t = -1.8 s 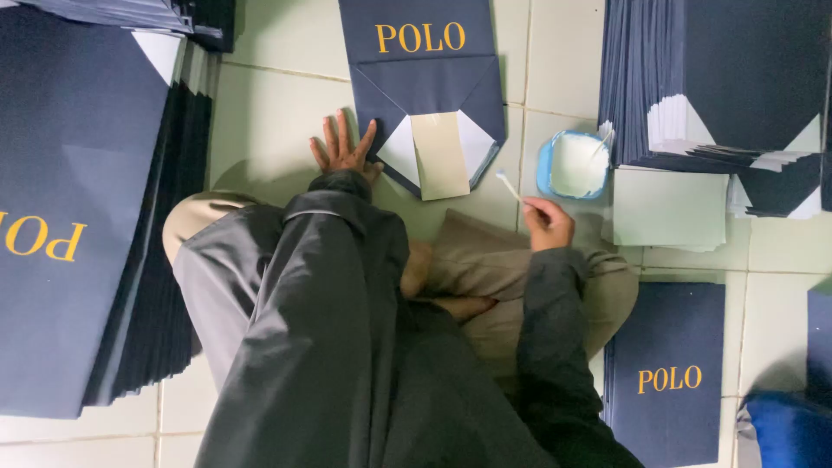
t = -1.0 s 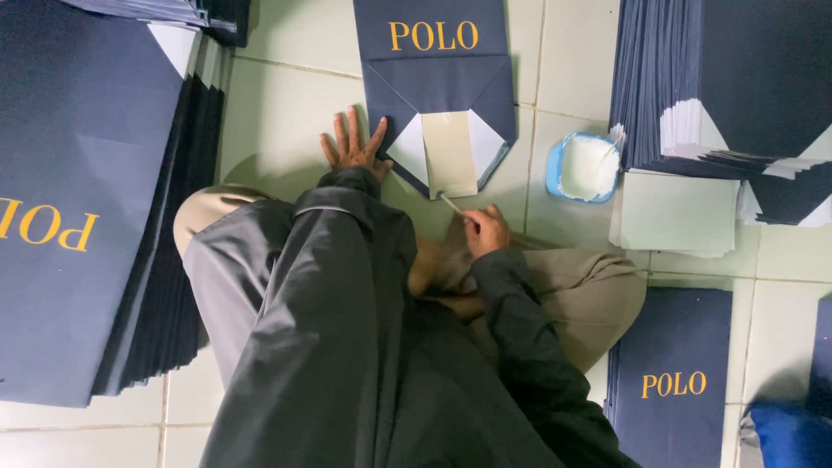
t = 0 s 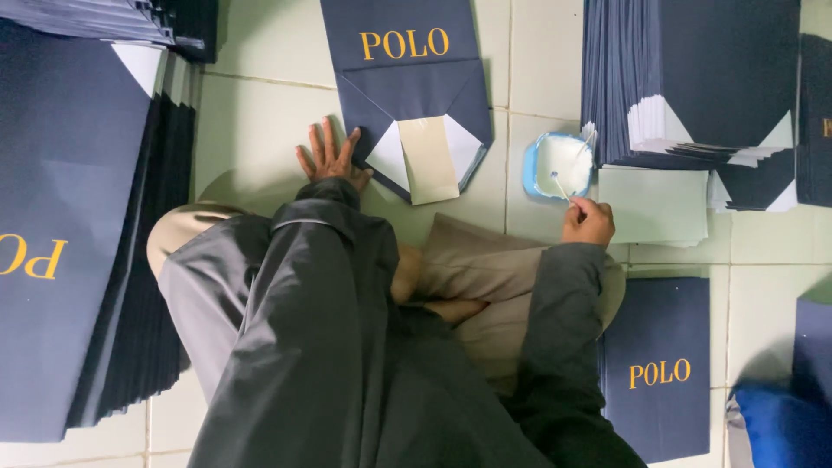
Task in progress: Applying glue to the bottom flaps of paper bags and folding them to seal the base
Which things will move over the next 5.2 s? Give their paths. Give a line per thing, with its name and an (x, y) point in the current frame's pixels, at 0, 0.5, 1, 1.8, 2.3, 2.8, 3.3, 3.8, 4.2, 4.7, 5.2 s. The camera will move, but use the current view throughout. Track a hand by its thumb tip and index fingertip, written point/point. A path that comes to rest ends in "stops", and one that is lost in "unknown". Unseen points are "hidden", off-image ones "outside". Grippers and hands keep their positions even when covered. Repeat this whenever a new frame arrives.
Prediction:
small white glue brush: (564, 192) (560, 195) (451, 174) (398, 164) (396, 166) (423, 188) (425, 175) (394, 169) (383, 161) (417, 184) (500, 173)
left hand: (371, 176)/(357, 128) (364, 168)/(359, 128) (351, 156)/(360, 127) stops
right hand: (573, 205)/(572, 197) (578, 206)/(574, 200) (475, 178)/(469, 172) (412, 155)/(407, 157) (408, 159)/(403, 161) (437, 182)/(433, 184) (443, 173)/(435, 171) (408, 164)/(403, 167) (396, 157)/(390, 157) (430, 180)/(425, 182) (524, 187)/(518, 177)

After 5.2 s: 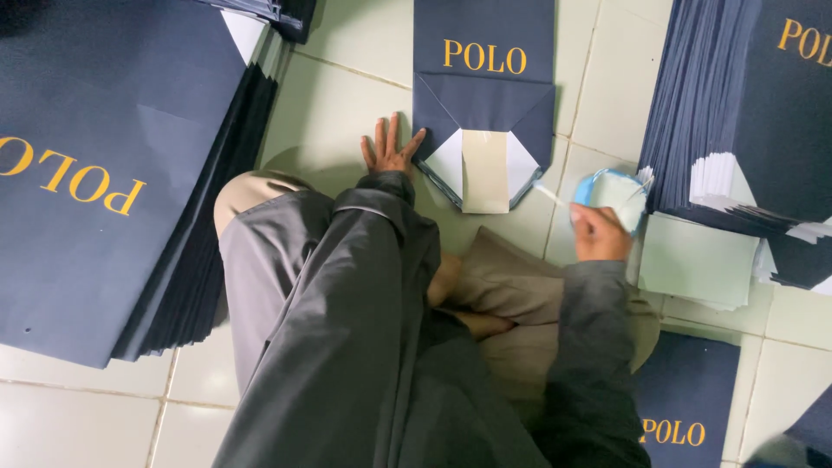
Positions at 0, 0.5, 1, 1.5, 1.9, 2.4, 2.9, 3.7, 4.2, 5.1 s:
navy POLO paper bag: (485, 81) (485, 81) (485, 81) (485, 81) (485, 81) (485, 81) (485, 81) (484, 52) stops
small white glue brush: (554, 198) (636, 220) (631, 227) (640, 222) (627, 223) (629, 227) (628, 209) stops
left hand: (405, 152)/(425, 129) (420, 164)/(426, 150) (418, 167)/(431, 154) (417, 167)/(433, 154) (418, 167)/(436, 153) (418, 165)/(436, 153) (420, 169)/(437, 151) (433, 159)/(431, 136) (452, 166)/(451, 125) (423, 178)/(419, 152)
right hand: (575, 216)/(572, 205) (647, 229)/(651, 224) (644, 230)/(642, 219) (655, 229)/(661, 222) (639, 235)/(638, 229) (630, 238)/(632, 233) (543, 240)/(540, 222) (475, 151)/(483, 117) (459, 140)/(462, 108) (457, 139)/(460, 110)

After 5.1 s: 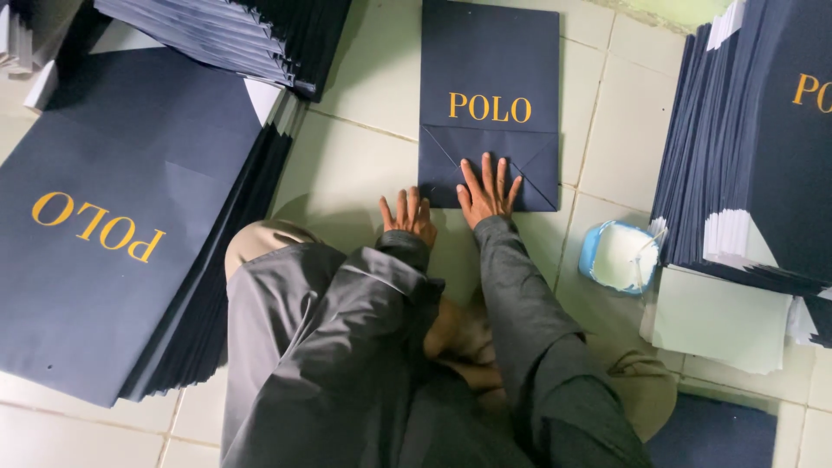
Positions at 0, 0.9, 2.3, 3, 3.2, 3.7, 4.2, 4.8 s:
navy POLO paper bag: (490, 107) (487, 112) (467, 117) (472, 121) (469, 119) stops
left hand: (427, 225)/(424, 200) (426, 231)/(422, 207) (471, 208)/(469, 179) (475, 216)/(477, 180) (476, 215)/(474, 178) (474, 218)/(469, 182) stops
right hand: (460, 189)/(463, 162) (450, 200)/(452, 178) (469, 210)/(472, 174) (494, 254)/(495, 229) (494, 251)/(493, 227) (478, 204)/(476, 179) (478, 205)/(471, 178) (478, 200)/(462, 172)

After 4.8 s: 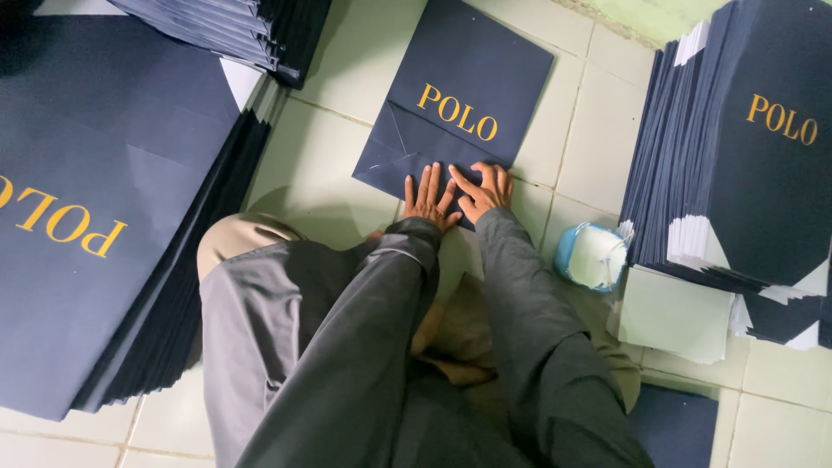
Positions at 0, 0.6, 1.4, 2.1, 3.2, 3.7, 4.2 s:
navy POLO paper bag: (455, 113) (464, 118) (491, 141) (492, 142) (493, 138) stops
left hand: (461, 215)/(455, 179) (461, 216)/(463, 177) (442, 213)/(438, 209) (458, 211)/(427, 189) (453, 206)/(424, 187) (451, 206)/(425, 191) (449, 204)/(442, 199)
right hand: (465, 197)/(451, 169) (465, 201)/(480, 172) (451, 196)/(467, 163) (457, 189)/(471, 142) (446, 180)/(434, 142) (422, 186)/(405, 151) (436, 188)/(419, 165)

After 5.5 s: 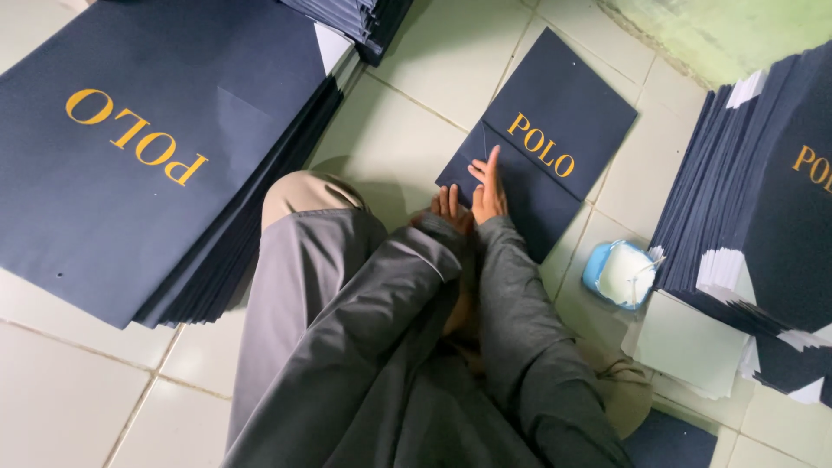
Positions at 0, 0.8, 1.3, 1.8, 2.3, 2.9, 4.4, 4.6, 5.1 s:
left hand: (480, 212)/(468, 194) (476, 210)/(462, 189) (471, 204)/(459, 183) (482, 213)/(462, 186) (475, 222)/(476, 208) (480, 212)/(461, 190) (501, 226)/(506, 188) (491, 223)/(499, 188) (480, 196)/(485, 175)
right hand: (481, 183)/(498, 146) (481, 178)/(499, 141) (471, 175)/(480, 139) (469, 175)/(471, 140) (472, 172)/(486, 135) (465, 176)/(466, 139) (537, 221)/(554, 205) (536, 219)/(552, 204) (530, 218)/(552, 203)

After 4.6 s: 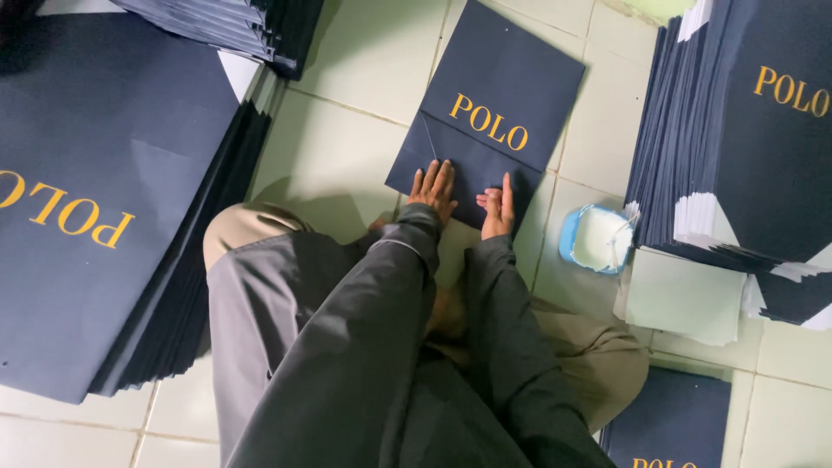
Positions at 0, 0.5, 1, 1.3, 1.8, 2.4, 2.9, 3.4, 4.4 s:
navy POLO paper bag: (486, 122) (484, 120) (485, 119) (486, 120) (484, 119) (479, 117) (466, 119) (466, 116) (460, 123)
left hand: (454, 205)/(453, 168) (437, 180)/(437, 158) (437, 186)/(440, 165) (436, 183)/(444, 165) (394, 191)/(394, 174) (444, 190)/(448, 160) (416, 184)/(431, 174) (426, 202)/(437, 171) (453, 205)/(438, 170)
right hand: (494, 192)/(508, 173) (489, 192)/(508, 172) (485, 194)/(510, 173) (483, 194)/(508, 172) (481, 194)/(509, 170) (479, 194)/(508, 170) (476, 192)/(504, 166) (503, 187)/(519, 169) (514, 202)/(534, 175)

